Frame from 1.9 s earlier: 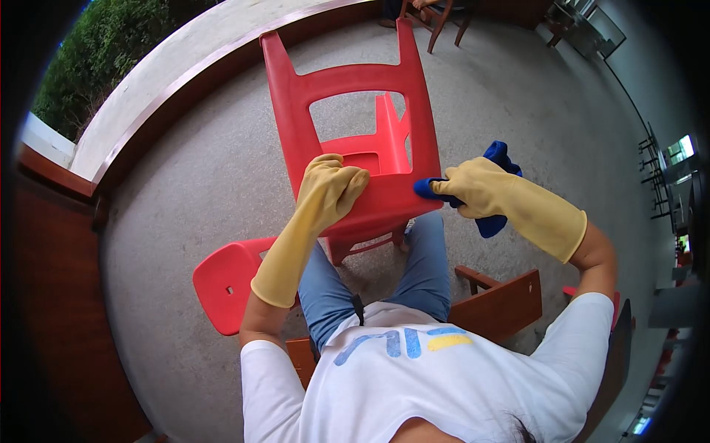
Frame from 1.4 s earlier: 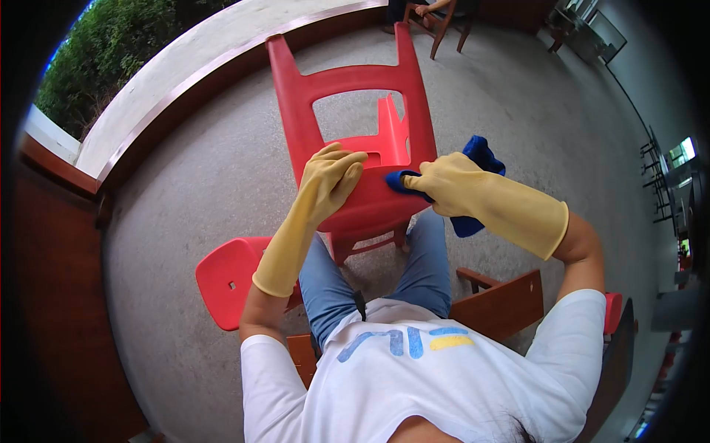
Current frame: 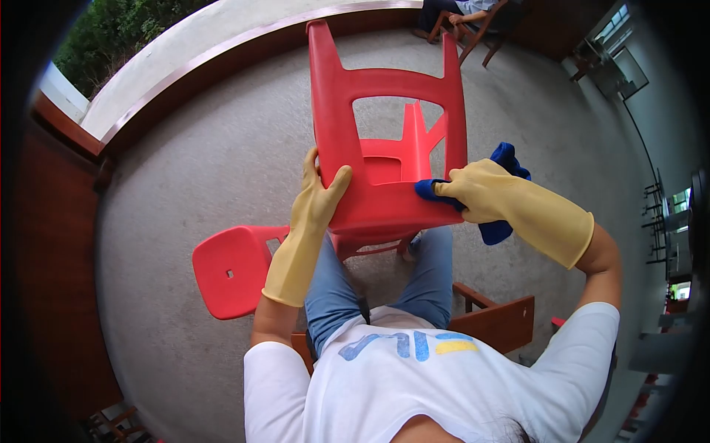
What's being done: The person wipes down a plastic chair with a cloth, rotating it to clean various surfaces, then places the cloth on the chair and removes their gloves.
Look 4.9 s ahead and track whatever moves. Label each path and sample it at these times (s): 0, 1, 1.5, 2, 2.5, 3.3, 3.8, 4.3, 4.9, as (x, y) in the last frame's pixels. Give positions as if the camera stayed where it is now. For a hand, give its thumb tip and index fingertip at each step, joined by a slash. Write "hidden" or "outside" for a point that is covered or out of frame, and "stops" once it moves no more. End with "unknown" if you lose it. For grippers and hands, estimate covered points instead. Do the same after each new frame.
blue cloth: (486, 193) (479, 194) (491, 198) (475, 203) (442, 208) (453, 249) (442, 239) (445, 234) (448, 236)
left hand: (349, 168)/(315, 149) (350, 168)/(316, 146) (352, 168)/(314, 147) (351, 168)/(315, 147) (349, 170)/(312, 149) (351, 169)/(314, 150) (361, 177)/(321, 158) unknown
right hand: (468, 210)/(430, 189) (465, 213)/(428, 188) (472, 217)/(440, 192) (466, 218)/(435, 194) (428, 223)/(379, 201) (439, 258)/(424, 209) (433, 249)/(428, 198) (434, 245)/(425, 193) (435, 235)/(425, 187)

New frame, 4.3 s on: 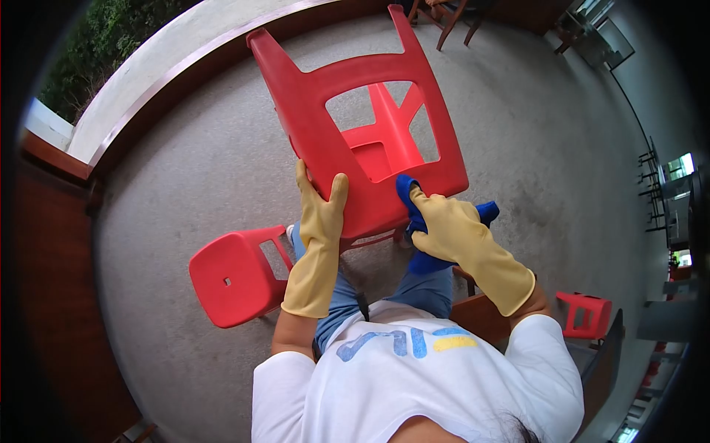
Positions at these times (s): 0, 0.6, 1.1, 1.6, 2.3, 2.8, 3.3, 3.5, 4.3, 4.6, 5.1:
red plastic stool: (367, 130) (368, 130) (368, 128) (370, 126) (369, 126) (378, 124) (371, 123) (370, 122) (383, 123) (386, 118) (391, 117)
blue cloth: (435, 225) (437, 228) (461, 219) (412, 256) (479, 230) (467, 226) (475, 197) (461, 195) (456, 223) (434, 260) (464, 206)
right hand: (424, 237)/(410, 184) (424, 228)/(409, 178) (451, 214)/(445, 169) (389, 251)/(374, 212) (473, 222)/(476, 188) (458, 229)/(443, 186) (465, 211)/(433, 184) (450, 210)/(415, 183) (448, 224)/(434, 178) (424, 265)/(410, 222) (451, 218)/(438, 176)

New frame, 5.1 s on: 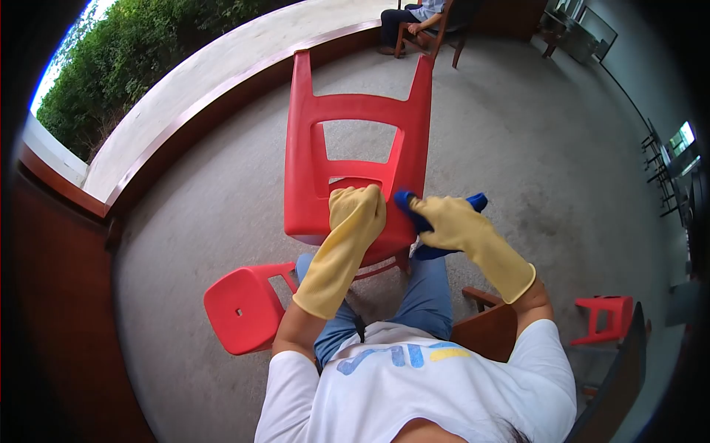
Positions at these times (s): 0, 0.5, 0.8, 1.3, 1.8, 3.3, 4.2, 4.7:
red plastic stool: (357, 155) (371, 160) (372, 158) (376, 161) (371, 164) (378, 162) (376, 162) (368, 156)
blue cloth: (435, 226) (434, 231) (470, 163) (423, 257) (450, 175) (478, 156) (425, 243) (462, 180)
left hand: (377, 196)/(373, 199) (366, 215)/(360, 220) (363, 216)/(359, 218) (357, 215)/(354, 216) (336, 205)/(331, 205) (392, 211)/(379, 189) stops
right hand: (423, 239)/(407, 202) (420, 238)/(394, 207) (458, 162)/(450, 126) (410, 250)/(388, 212) (445, 164)/(443, 126) (474, 142)/(477, 109) (411, 241)/(395, 197) (450, 171)/(432, 134)

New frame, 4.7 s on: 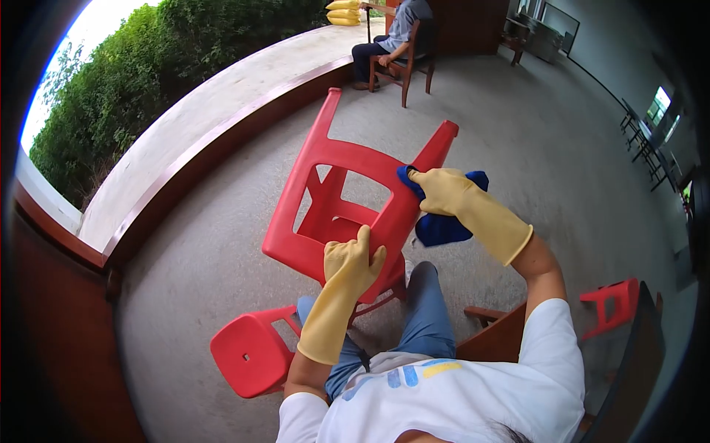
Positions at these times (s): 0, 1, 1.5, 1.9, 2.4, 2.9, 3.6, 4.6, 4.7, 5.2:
blue cloth: (442, 210) (446, 205) (427, 193) (418, 185) (428, 193) (445, 205) (411, 186) (457, 237) (457, 235) (443, 272)
left hand: (380, 250)/(364, 230) (381, 248)/(365, 229) (380, 248)/(363, 228) (382, 247)/(365, 230) (381, 249)/(364, 236) (380, 248)/(363, 236) (380, 244)/(361, 237) (374, 250)/(359, 234) (375, 250)/(359, 234) (384, 230)/(378, 202)
right hand: (429, 204)/(408, 171) (432, 196)/(413, 167) (414, 184)/(392, 157) (404, 172)/(384, 146) (418, 181)/(397, 155) (434, 197)/(414, 165) (397, 175)/(384, 150) (466, 211)/(434, 211) (465, 208)/(435, 209) (447, 250)/(395, 230)

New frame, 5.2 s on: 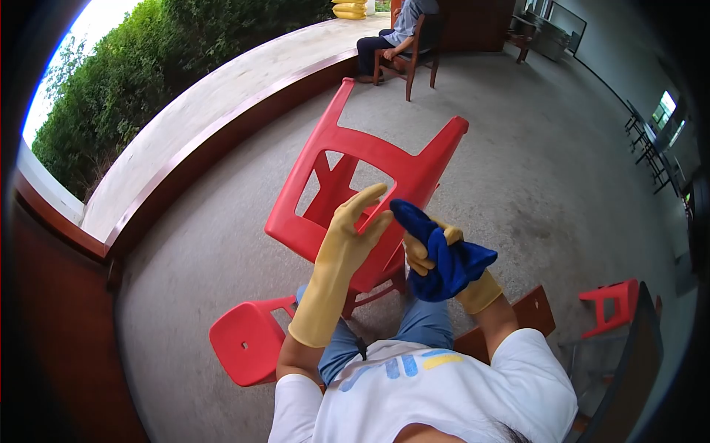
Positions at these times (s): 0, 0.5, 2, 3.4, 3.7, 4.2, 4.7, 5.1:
blue cloth: (446, 257) (439, 269) (370, 152) (456, 187) (469, 153) (315, 299) (351, 279) (465, 214)
left hand: (389, 216)/(384, 188) (271, 204)/(277, 203) (440, 233)/(443, 216) (423, 171)/(421, 163) (361, 187)/(363, 186) (359, 220)/(357, 214) (360, 220)/(355, 210) (359, 216)/(353, 204)
right hand: (450, 235)/(399, 216) (441, 252)/(386, 229) (374, 116)/(383, 108) (435, 164)/(455, 145) (426, 210)/(418, 191) (395, 266)/(379, 249) (396, 258)/(381, 242) (437, 219)/(428, 200)

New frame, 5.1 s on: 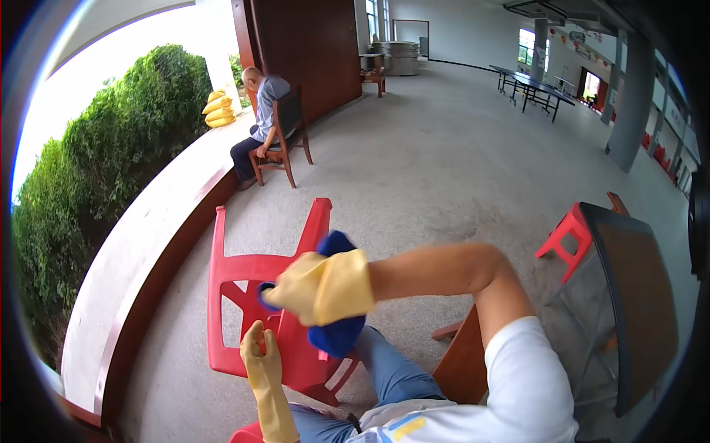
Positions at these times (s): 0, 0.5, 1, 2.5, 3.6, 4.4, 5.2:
blue cloth: (331, 297) (386, 321) (349, 288) (344, 243) (349, 253) (347, 308) (345, 256)
left hand: (267, 331)/(259, 322) (280, 329)/(269, 319) (286, 330)/(276, 323) (292, 328)/(281, 321) (279, 328)/(260, 315) (288, 335)/(266, 320) (286, 327)/(263, 316)
right hand: (308, 314)/(295, 302) (371, 308)/(352, 283) (338, 306)/(313, 280) (332, 239)/(316, 213) (338, 247)/(318, 219) (325, 305)/(296, 290) (330, 250)/(318, 222)

